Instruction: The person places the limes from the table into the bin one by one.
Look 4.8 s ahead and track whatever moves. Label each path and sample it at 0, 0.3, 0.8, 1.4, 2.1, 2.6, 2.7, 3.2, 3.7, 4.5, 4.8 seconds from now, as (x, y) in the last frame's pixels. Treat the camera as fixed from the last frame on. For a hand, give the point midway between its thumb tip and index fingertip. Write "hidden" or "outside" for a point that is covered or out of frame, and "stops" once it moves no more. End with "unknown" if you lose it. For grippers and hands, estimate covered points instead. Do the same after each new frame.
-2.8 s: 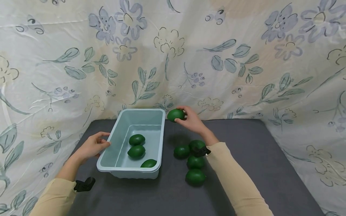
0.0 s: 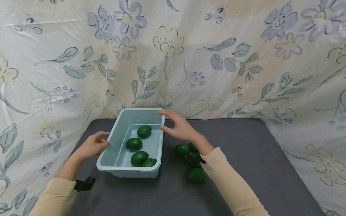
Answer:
green lime: (195, 146) (195, 146) (195, 146) (195, 146) (197, 146) (197, 145) (197, 145) (199, 141) (197, 136) (187, 125) (181, 123)
right hand: (160, 121) (169, 126) (184, 132) (194, 138) (196, 143) (195, 144) (195, 143) (197, 140) (195, 134) (184, 123) (178, 122)

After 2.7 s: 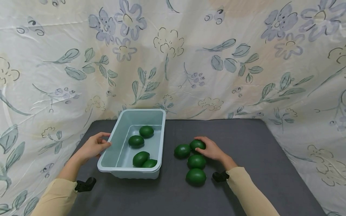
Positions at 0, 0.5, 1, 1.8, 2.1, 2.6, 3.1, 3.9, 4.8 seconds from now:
green lime: (197, 146) (199, 142) (197, 136) (187, 125) (181, 123) (172, 120) (164, 119) (149, 122) (151, 140)
right hand: (196, 144) (198, 140) (196, 135) (185, 124) (179, 122) (170, 119) (162, 118) (147, 121) (142, 122)

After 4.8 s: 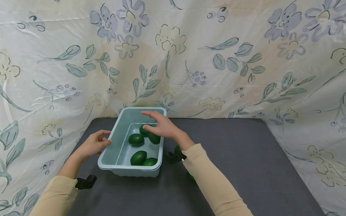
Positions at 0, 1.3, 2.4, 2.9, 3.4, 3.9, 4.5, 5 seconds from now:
green lime: (197, 161) (197, 161) (197, 161) (197, 161) (197, 160) (197, 160) (196, 150) (191, 143)
right hand: (143, 120) (177, 132) (192, 150) (196, 158) (196, 159) (196, 159) (195, 150) (190, 142)

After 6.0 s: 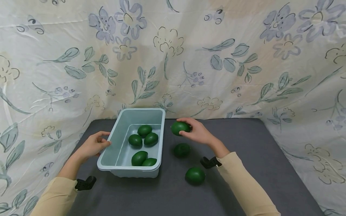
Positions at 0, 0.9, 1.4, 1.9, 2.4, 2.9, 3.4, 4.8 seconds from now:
green lime: (181, 128) (166, 123) (159, 122) (149, 123) (143, 127) (151, 148) stops
right hand: (179, 127) (165, 121) (156, 120) (147, 122) (141, 126) (144, 125) (147, 127) (180, 147)

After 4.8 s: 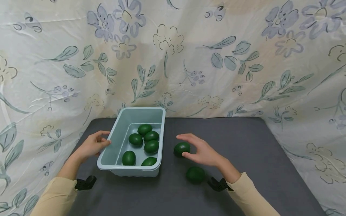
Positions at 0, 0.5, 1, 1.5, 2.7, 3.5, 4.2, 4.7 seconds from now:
green lime: (196, 175) (196, 175) (196, 175) (195, 175) (194, 168) (189, 153) (182, 142) (173, 134)
right hand: (180, 147) (187, 158) (192, 168) (192, 172) (191, 167) (186, 152) (179, 141) (170, 133)

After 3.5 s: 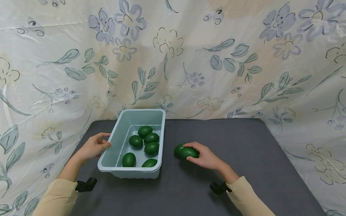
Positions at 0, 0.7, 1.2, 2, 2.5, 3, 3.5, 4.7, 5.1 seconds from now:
green lime: (189, 154) (182, 143) (173, 134) (161, 129) (153, 128) (144, 129) (137, 131) (139, 161) (139, 161)
right hand: (186, 153) (179, 142) (170, 134) (157, 128) (149, 127) (140, 129) (134, 131) (157, 127) (170, 131)

